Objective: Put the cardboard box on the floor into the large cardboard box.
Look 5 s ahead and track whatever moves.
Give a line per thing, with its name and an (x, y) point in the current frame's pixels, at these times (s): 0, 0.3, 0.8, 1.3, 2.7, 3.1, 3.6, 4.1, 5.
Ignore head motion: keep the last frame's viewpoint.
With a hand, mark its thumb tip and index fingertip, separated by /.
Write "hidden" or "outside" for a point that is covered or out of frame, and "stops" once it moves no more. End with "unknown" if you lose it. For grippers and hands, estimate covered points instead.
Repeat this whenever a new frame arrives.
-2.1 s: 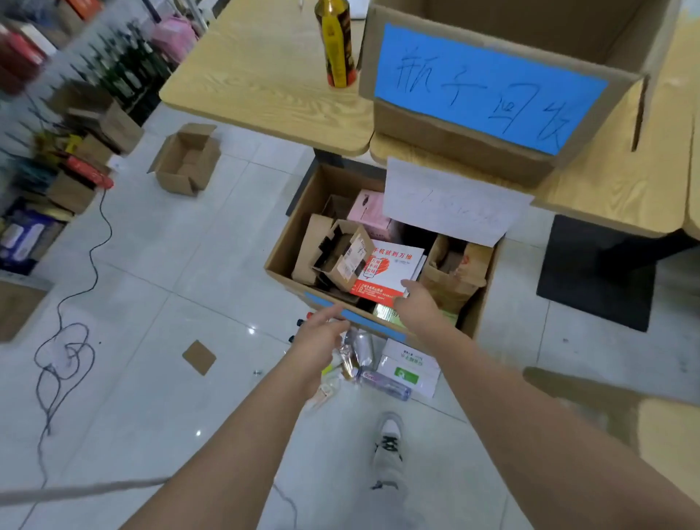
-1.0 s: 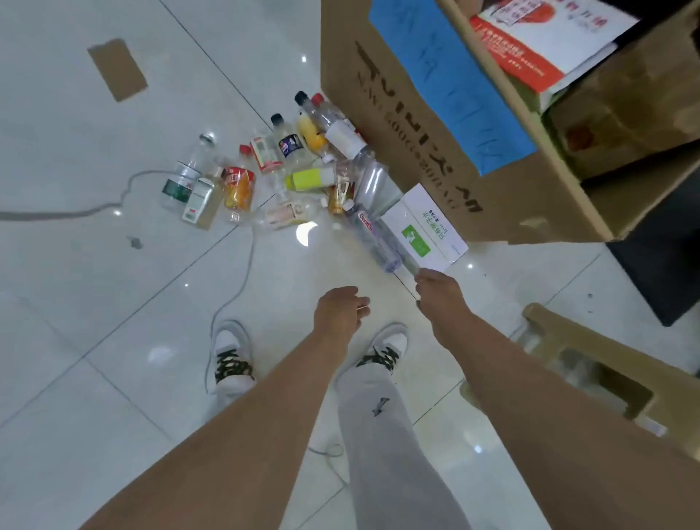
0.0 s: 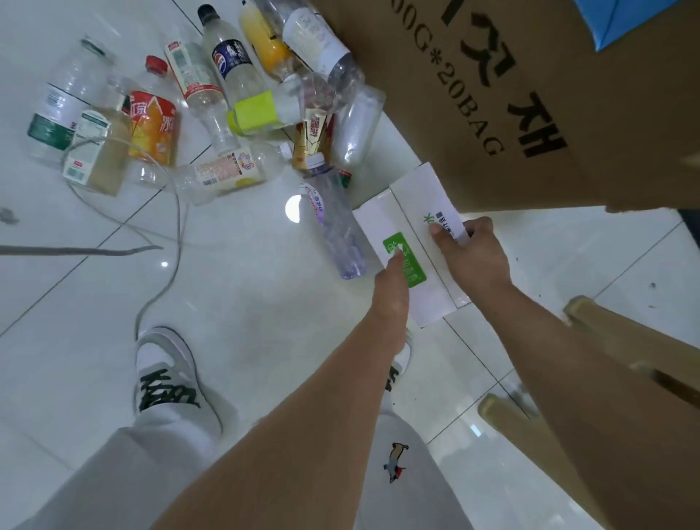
white and green carton: (416, 243) (426, 262) hidden hidden outside hidden outside stops
left hand: (402, 253)/(412, 261) (404, 238)/(395, 276) unknown
right hand: (434, 225)/(459, 232) (488, 241)/(488, 250) unknown

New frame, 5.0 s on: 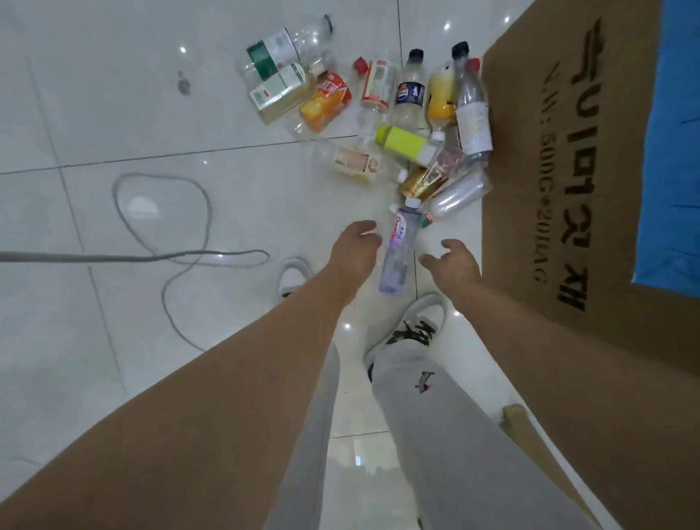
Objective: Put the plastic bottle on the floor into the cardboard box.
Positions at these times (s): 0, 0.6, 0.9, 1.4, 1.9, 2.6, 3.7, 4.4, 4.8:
clear bluish Ganten water bottle: (399, 247) (400, 243) (416, 243) hidden hidden hidden hidden hidden hidden
left hand: (377, 239)/(376, 225) (362, 274)/(357, 259) (369, 276)/(367, 247) unknown
right hand: (420, 253)/(441, 242) (382, 248)/(413, 240) (405, 254)/(421, 249) unknown

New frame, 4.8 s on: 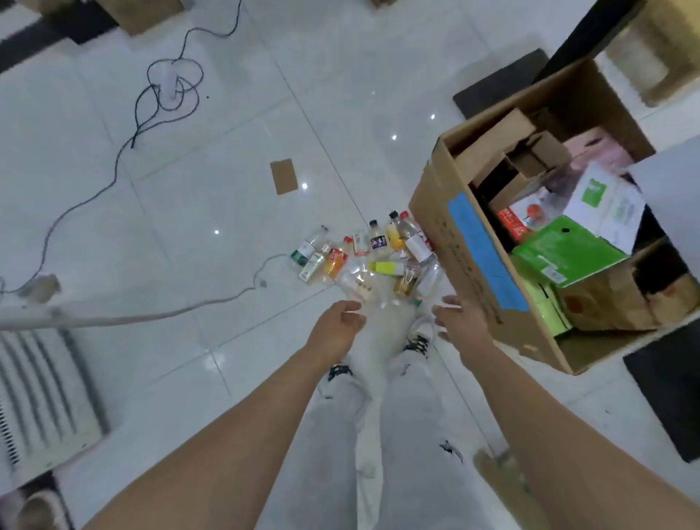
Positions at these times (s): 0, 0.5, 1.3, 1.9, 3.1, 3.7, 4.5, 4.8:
clear bottle with cream and yellow label: (357, 285) (357, 285) (359, 281) hidden hidden outside outside hidden
left hand: (362, 317)/(361, 307) (342, 293)/(341, 288) (330, 286)/(333, 271) unknown
right hand: (432, 309)/(441, 303) (367, 298)/(374, 288) (354, 302)/(368, 289) unknown

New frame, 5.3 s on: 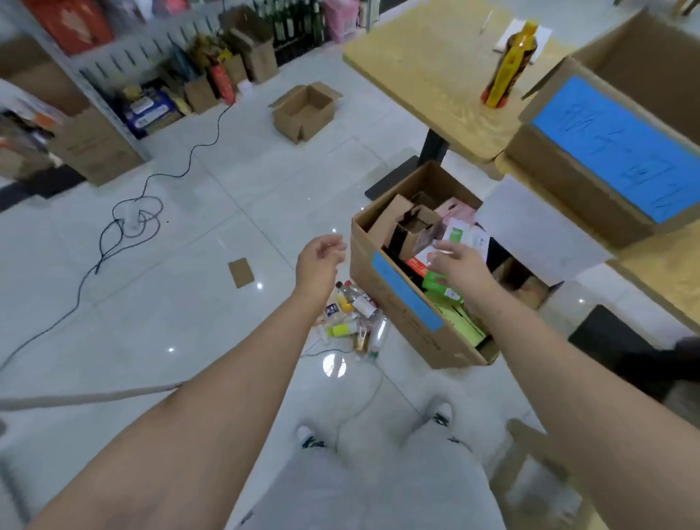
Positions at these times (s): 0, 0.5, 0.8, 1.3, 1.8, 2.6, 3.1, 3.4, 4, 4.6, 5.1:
clear bottle with red, green and white label: (377, 335) (377, 335) (377, 335) (379, 338) (382, 350) (566, 114) outside outside (636, 95) (621, 110) (677, 90)
left hand: (341, 257)/(343, 241) (298, 347)/(299, 334) (327, 374)/(326, 367) (346, 354)/(346, 350) (341, 338)/(340, 334) (446, 104)/(449, 95) (698, 67)/(693, 54) outside/(662, 70) (688, 127)/(634, 89) (683, 129)/(635, 88) (610, 137)/(562, 111)
right hand: (432, 261)/(429, 251) (369, 342)/(373, 337) (372, 342)/(381, 339) (370, 335)/(380, 334) (370, 352)/(387, 350) (550, 117)/(582, 99) outside outside (639, 118)/(649, 95) (641, 128)/(632, 121) outside

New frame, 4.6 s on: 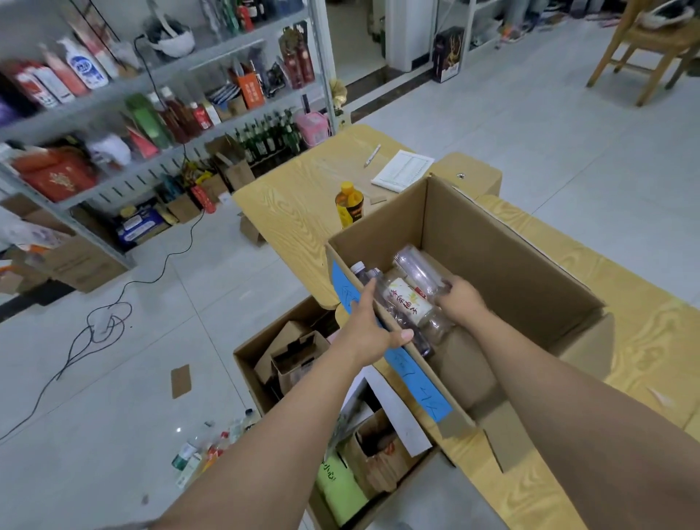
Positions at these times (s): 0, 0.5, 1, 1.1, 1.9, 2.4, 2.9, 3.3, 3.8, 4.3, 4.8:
bottle with red and gold label: (275, 468) (275, 468) (275, 468) (275, 468) (275, 468) (273, 468) (259, 496) (186, 457) (64, 411) (140, 367) (475, 266)
left hand: (412, 331)/(376, 276) (294, 358)/(274, 315) (21, 484)/(39, 446) (15, 500)/(33, 464) outside/(189, 526) (239, 509)/(239, 497) (221, 504)/(224, 493) (145, 464)/(149, 446) outside (61, 362)/(50, 315) (343, 302)/(337, 275)
right hand: (437, 296)/(440, 283) (398, 300)/(398, 274) (133, 495)/(154, 469) (114, 522)/(141, 493) (237, 494)/(255, 485) (262, 473)/(279, 472) (252, 501)/(258, 504) (172, 480)/(192, 468) (35, 444)/(79, 407) (105, 399)/(156, 370) (447, 293)/(492, 267)

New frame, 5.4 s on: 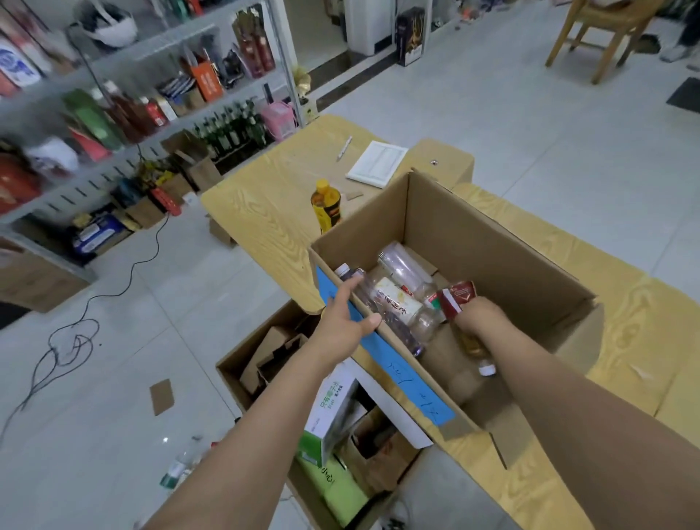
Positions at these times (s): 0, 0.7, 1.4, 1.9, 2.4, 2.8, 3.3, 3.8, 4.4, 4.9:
bottle with red and gold label: (466, 320) hidden hidden hidden hidden hidden hidden hidden hidden (459, 432)
clear bottle with lime green cap and label: (257, 477) (257, 477) (257, 477) (257, 477) (257, 477) (256, 486) (249, 491) (77, 454) (76, 480) (607, 424)
left hand: (378, 312)/(363, 273) (317, 334)/(323, 293) outside/(54, 488) outside outside outside/(231, 519) outside (10, 486)/(6, 464) outside (325, 427)/(334, 388)
right hand: (453, 319)/(471, 316) (389, 286)/(416, 264) outside/(128, 507) outside (242, 523)/(252, 500) (265, 495)/(264, 477) (253, 511)/(260, 486) (46, 492)/(79, 452) outside/(83, 467) (548, 439)/(615, 414)

